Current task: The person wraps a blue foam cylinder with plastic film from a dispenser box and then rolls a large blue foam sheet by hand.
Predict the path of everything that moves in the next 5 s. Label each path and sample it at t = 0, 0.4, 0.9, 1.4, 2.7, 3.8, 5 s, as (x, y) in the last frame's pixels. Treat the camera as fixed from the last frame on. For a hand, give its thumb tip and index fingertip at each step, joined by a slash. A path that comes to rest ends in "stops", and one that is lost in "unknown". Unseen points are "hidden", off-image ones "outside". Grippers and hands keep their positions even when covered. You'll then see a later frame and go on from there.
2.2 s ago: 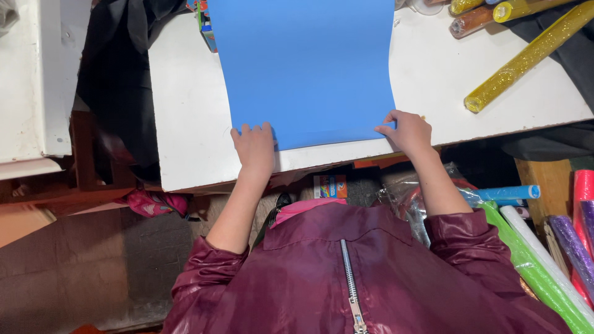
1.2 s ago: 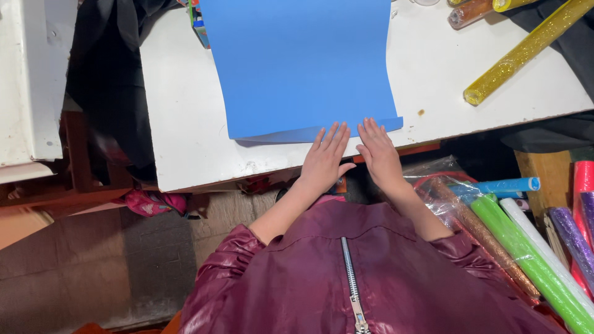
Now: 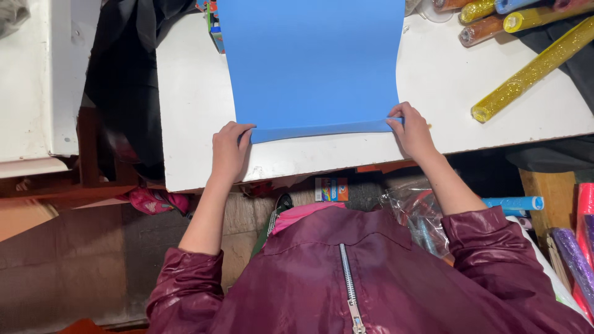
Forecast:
blue foam sheet: (313, 65) (314, 58) (310, 40) (310, 38) (313, 26) (312, 32) (310, 18)
left hand: (249, 132)/(255, 128) (257, 148)/(252, 133) (246, 119)/(239, 120) (252, 127)/(252, 114) (240, 92)/(244, 88) (313, 101)/(314, 70) (302, 49)/(310, 44)
right hand: (389, 122)/(390, 117) (384, 132)/(387, 122) (387, 108)/(393, 104) (383, 114)/(386, 106) (382, 89)/(386, 86) (343, 77)/(352, 73) (363, 59)/(355, 35)

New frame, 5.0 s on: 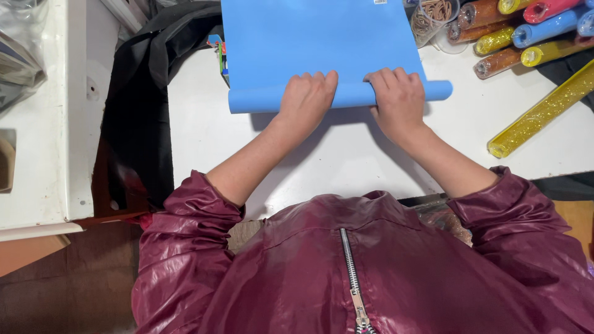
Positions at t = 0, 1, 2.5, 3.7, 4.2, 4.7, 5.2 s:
blue foam sheet: (325, 65) (347, 121) (341, 135) (342, 150) (339, 147) (335, 150) (326, 149)
left hand: (316, 93)/(324, 91) (339, 165)/(341, 139) (328, 140)/(338, 126) (341, 174)/(339, 146) (328, 168)/(337, 140) (337, 170)/(346, 149) (349, 163)/(342, 144)
right hand: (378, 103)/(371, 83) (366, 158)/(370, 141) (355, 155)/(364, 131) (358, 163)/(359, 143) (354, 158)/(355, 129) (449, 91)/(392, 86) (345, 160)/(349, 101)

